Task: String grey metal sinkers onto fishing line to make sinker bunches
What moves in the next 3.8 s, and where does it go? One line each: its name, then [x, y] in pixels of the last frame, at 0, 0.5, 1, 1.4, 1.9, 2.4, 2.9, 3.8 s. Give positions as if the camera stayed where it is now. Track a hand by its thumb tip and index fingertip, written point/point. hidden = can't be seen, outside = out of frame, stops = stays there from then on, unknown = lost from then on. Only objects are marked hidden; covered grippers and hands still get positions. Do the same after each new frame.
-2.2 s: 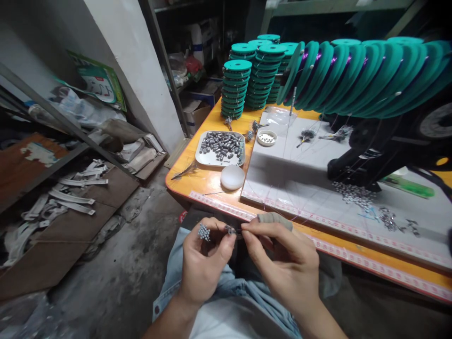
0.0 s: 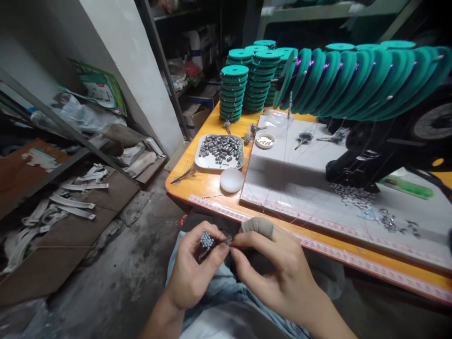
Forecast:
bunch of small grey beads on wire loops: [206, 240] [175, 205] [190, 194] [220, 218] [209, 217] [214, 222] [215, 230] [158, 219]
thin fishing line: [230, 245] [244, 239] [228, 216] [227, 220] [236, 219] [235, 222] [232, 225] [244, 247]
left hand: [224, 240]/[222, 246] [192, 198]/[192, 199] [193, 200]/[203, 202] [225, 223]/[238, 224] [222, 224]/[221, 230] [225, 228]/[226, 235] [232, 229]/[230, 236] [179, 216]/[185, 233]
right hand: [237, 249]/[233, 253] [253, 241]/[261, 260] [238, 218]/[232, 220] [230, 220]/[223, 216] [242, 224]/[237, 223] [243, 225]/[239, 222] [250, 235]/[234, 222] [251, 246]/[250, 261]

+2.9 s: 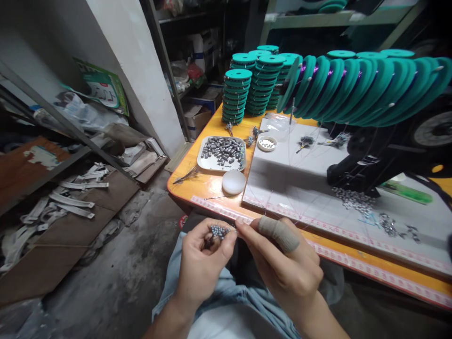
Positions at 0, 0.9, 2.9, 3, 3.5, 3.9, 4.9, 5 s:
bunch of small grey beads on wire loops: [218, 231] [163, 219] hidden hidden [216, 235] [206, 244] [206, 243] [204, 239]
thin fishing line: [235, 226] [248, 248] [289, 138] [288, 173] [259, 254] [221, 250] [239, 184] [244, 184]
left hand: [236, 230]/[233, 238] [184, 216]/[189, 233] unknown
right hand: [252, 236]/[238, 223] [255, 248]/[254, 262] [295, 140]/[287, 154] [291, 172]/[291, 193] [264, 264]/[252, 262] [228, 257]/[234, 258] [251, 181]/[247, 185] [252, 187]/[248, 189]

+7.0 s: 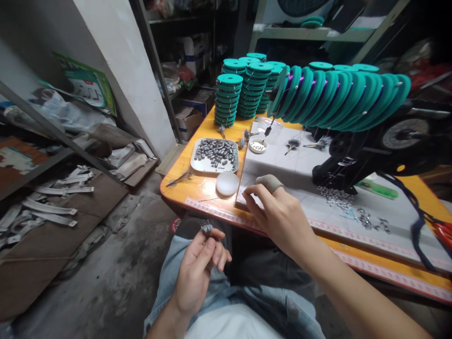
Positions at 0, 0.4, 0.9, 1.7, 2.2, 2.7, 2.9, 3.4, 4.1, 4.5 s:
bunch of small grey beads on wire loops: [207, 228] [208, 228] [208, 228] [207, 225] [220, 239] [225, 247] [229, 228] [230, 230] [211, 231] [220, 239]
thin fishing line: [243, 193] [239, 195] [238, 193] [242, 197] [237, 229] [244, 229] [237, 232] [239, 237] [240, 241] [234, 244]
left hand: [216, 235]/[224, 236] [217, 235]/[223, 236] [217, 235]/[224, 237] [214, 232]/[219, 234] [222, 243]/[230, 257] [224, 250]/[230, 271] [232, 236]/[243, 243] [232, 236]/[234, 248] [218, 236]/[222, 252] [224, 241]/[226, 255]
right hand: [248, 194]/[248, 198] [243, 193]/[243, 197] [242, 191]/[243, 195] [247, 196]/[247, 203] [244, 231]/[238, 229] [253, 230]/[246, 232] [248, 232]/[243, 235] [242, 236]/[240, 242] [250, 242]/[245, 242] [241, 246]/[235, 239]

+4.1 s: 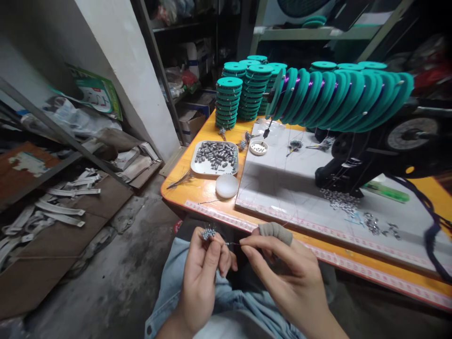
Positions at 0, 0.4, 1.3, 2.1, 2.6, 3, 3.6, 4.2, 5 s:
bunch of small grey beads on wire loops: [208, 234] [217, 242] [221, 241] [204, 242] [210, 244] [214, 246] [219, 148] [218, 148] [225, 151]
thin fishing line: [237, 244] [230, 248] [227, 243] [229, 248] [229, 248] [229, 251] [242, 242] [248, 240] [244, 240]
left hand: [215, 238]/[219, 255] [221, 244]/[223, 258] [227, 242]/[227, 258] [210, 242]/[210, 260] [215, 244]/[215, 261] [217, 244]/[219, 262] [221, 152]/[223, 157] [219, 157]/[222, 158] [228, 158]/[231, 157]
right hand: [247, 246]/[241, 246] [237, 249]/[231, 242] [232, 242]/[224, 244] [240, 251]/[232, 249] [238, 251]/[231, 247] [233, 252]/[230, 257] [252, 243]/[249, 248] [260, 243]/[255, 246] [256, 241]/[251, 244]

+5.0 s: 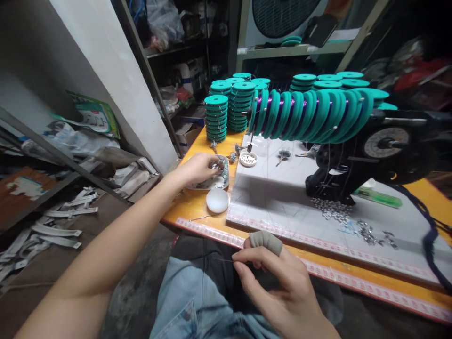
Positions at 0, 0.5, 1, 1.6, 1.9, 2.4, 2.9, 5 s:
bunch of small grey beads on wire loops: [215, 165] [214, 168] [218, 168] [202, 171] [189, 173] [199, 243] [197, 245] [165, 267]
thin fishing line: [230, 261] [231, 260] [233, 258] [231, 261] [223, 269] [230, 261] [230, 261] [203, 281]
grey metal sinker: hidden hidden hidden hidden [207, 176] [226, 253] [227, 253] [254, 199]
left hand: [218, 172]/[222, 170] [213, 178]/[216, 176] [219, 175]/[222, 177] [214, 181]/[215, 183] [212, 178]/[211, 176] [224, 250]/[222, 254] [226, 252]/[220, 253] [188, 268]/[194, 265]
right hand: [243, 262]/[237, 266] [243, 261]/[236, 266] [245, 260]/[239, 264] [241, 261]/[237, 269] [233, 268]/[228, 274] [229, 261]/[238, 276] [229, 261]/[238, 276] [217, 289]/[201, 292]

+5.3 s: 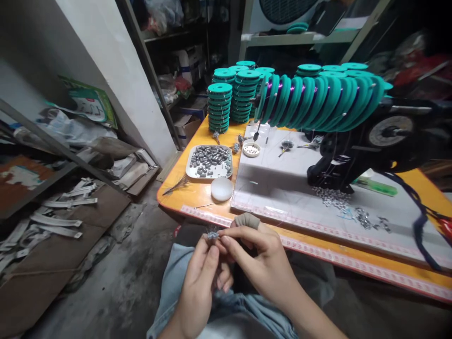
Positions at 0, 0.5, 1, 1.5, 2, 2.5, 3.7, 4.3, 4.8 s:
bunch of small grey beads on wire loops: [212, 235] [210, 235] [197, 248] [207, 249] [202, 236] [217, 244] [200, 240] [219, 246] [202, 243]
thin fishing line: [220, 236] [223, 240] [218, 252] [219, 249] [229, 245] [225, 244] [228, 255] [225, 248] [224, 250]
grey metal sinker: [254, 183] [268, 140] [269, 140] [268, 140] [270, 138] [269, 139] [272, 140] stops
left hand: [218, 242]/[228, 247] [217, 241]/[217, 256] [203, 245]/[204, 256] [209, 247]/[211, 262] [207, 236]/[213, 238] [222, 245]/[225, 252] [209, 242]/[207, 261] [226, 251]/[221, 262] [208, 245]/[207, 258]
right hand: [225, 236]/[218, 239] [226, 242]/[222, 250] [225, 253]/[219, 262] [224, 249]/[216, 258] [236, 242]/[238, 252] [229, 243]/[224, 249] [235, 253]/[235, 265] [229, 244]/[224, 250] [231, 250]/[227, 254]

